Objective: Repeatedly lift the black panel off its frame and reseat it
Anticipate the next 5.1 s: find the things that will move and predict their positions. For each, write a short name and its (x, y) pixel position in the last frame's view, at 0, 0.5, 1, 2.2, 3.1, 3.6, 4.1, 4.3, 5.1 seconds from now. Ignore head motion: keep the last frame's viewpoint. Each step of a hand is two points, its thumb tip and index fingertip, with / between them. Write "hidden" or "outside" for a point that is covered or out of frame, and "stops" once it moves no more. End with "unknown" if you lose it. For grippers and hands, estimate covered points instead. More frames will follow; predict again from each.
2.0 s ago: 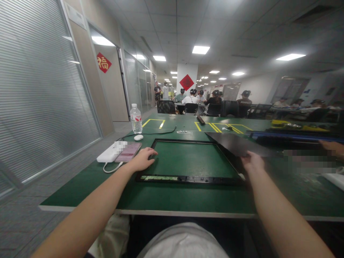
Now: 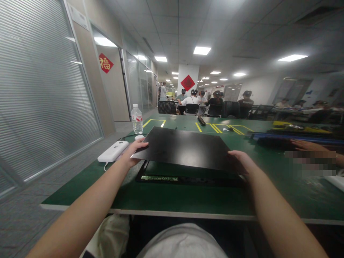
black flat panel: (185, 148) (183, 147) (183, 148) (183, 151) (183, 151) (183, 151) (185, 153) stops
left hand: (150, 145)/(150, 139) (149, 143)/(147, 137) (150, 144)/(147, 138) (152, 148)/(148, 141) (153, 149)/(149, 143) (154, 150)/(150, 143) (157, 152)/(152, 146) (158, 153)/(153, 147) (158, 153)/(154, 148)
right hand: (227, 154)/(222, 153) (230, 152)/(228, 150) (234, 149)/(231, 148) (232, 149)/(230, 150) (232, 149)/(230, 151) (232, 149)/(230, 151) (232, 149)/(231, 151) (231, 150)/(230, 152) (229, 153)/(228, 155)

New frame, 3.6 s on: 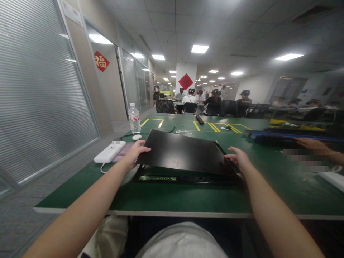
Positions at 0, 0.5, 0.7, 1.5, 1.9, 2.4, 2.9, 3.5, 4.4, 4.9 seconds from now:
left hand: (152, 150)/(148, 143) (155, 152)/(150, 146) stops
right hand: (230, 148)/(228, 150) (230, 148)/(229, 150) (229, 149)/(228, 150) (227, 151)/(225, 153) (227, 152)/(226, 154) (227, 155)/(226, 155) stops

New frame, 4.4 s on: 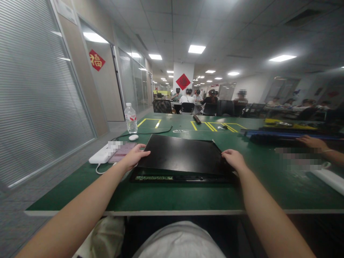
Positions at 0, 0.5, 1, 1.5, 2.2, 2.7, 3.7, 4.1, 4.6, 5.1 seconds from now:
left hand: (153, 153)/(148, 148) (152, 153)/(148, 147) (153, 153)/(148, 148) (151, 151)/(149, 147) (152, 155)/(149, 153) (151, 159)/(148, 156) (149, 159)/(148, 155) (151, 161)/(150, 152) (153, 166)/(156, 156) (151, 171)/(157, 158)

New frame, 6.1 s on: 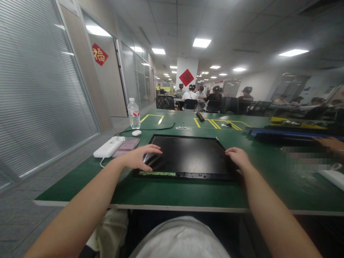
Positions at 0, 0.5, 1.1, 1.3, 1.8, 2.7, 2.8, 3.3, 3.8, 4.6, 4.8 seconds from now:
left hand: (151, 170)/(162, 155) (151, 169)/(162, 155) (147, 155)/(152, 152) (144, 155)/(152, 151) (143, 155)/(150, 152) (147, 153)/(152, 147) (146, 153)/(152, 147) (148, 152)/(154, 141) (152, 147)/(149, 141) (154, 151)/(155, 146) (154, 151)/(155, 145)

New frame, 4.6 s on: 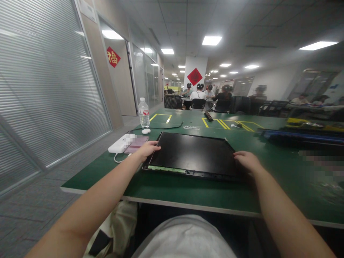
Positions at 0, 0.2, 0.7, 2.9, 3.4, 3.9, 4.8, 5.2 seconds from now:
black flat panel: (193, 152) (193, 152) (193, 150) (245, 141) (250, 146) (248, 144) stops
left hand: (163, 149)/(164, 144) (163, 149)/(164, 144) (164, 146)/(163, 140) (163, 154)/(164, 149) (163, 156)/(164, 151) (164, 156)/(165, 151) (155, 153)/(164, 150) (156, 153)/(164, 151)
right hand: (235, 158)/(232, 156) (235, 158)/(232, 156) (235, 157)/(233, 155) (271, 148)/(275, 148) (267, 150)/(275, 149) (256, 154)/(260, 151) (255, 154)/(254, 147) (256, 154)/(254, 146)

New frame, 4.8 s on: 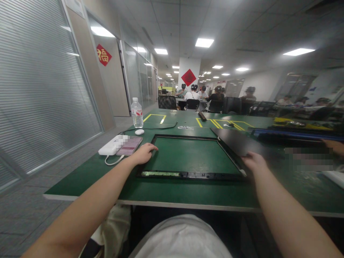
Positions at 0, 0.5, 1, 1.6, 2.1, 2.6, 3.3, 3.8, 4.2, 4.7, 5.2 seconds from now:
black flat panel: (238, 143) (238, 142) (240, 142) (227, 135) (199, 141) (192, 144) (187, 142) (186, 142) (186, 143) (187, 147) (189, 150)
left hand: (149, 154)/(158, 151) (150, 154)/(158, 151) (151, 154)/(158, 151) (156, 147)/(157, 143) (153, 135)/(155, 137) (155, 142)/(155, 139) (152, 140)/(152, 134) (152, 141)/(151, 136) (152, 142)/(149, 136) (154, 148)/(152, 143) (158, 153)/(155, 148)
right hand: (246, 152)/(244, 145) (247, 151)/(245, 145) (249, 151)/(251, 147) (247, 145)/(250, 141) (243, 147)/(240, 140) (235, 152)/(232, 146) (238, 149)/(234, 144) (236, 149)/(232, 145) (235, 149)/(233, 145) (236, 150)/(232, 147) (236, 149)/(234, 148)

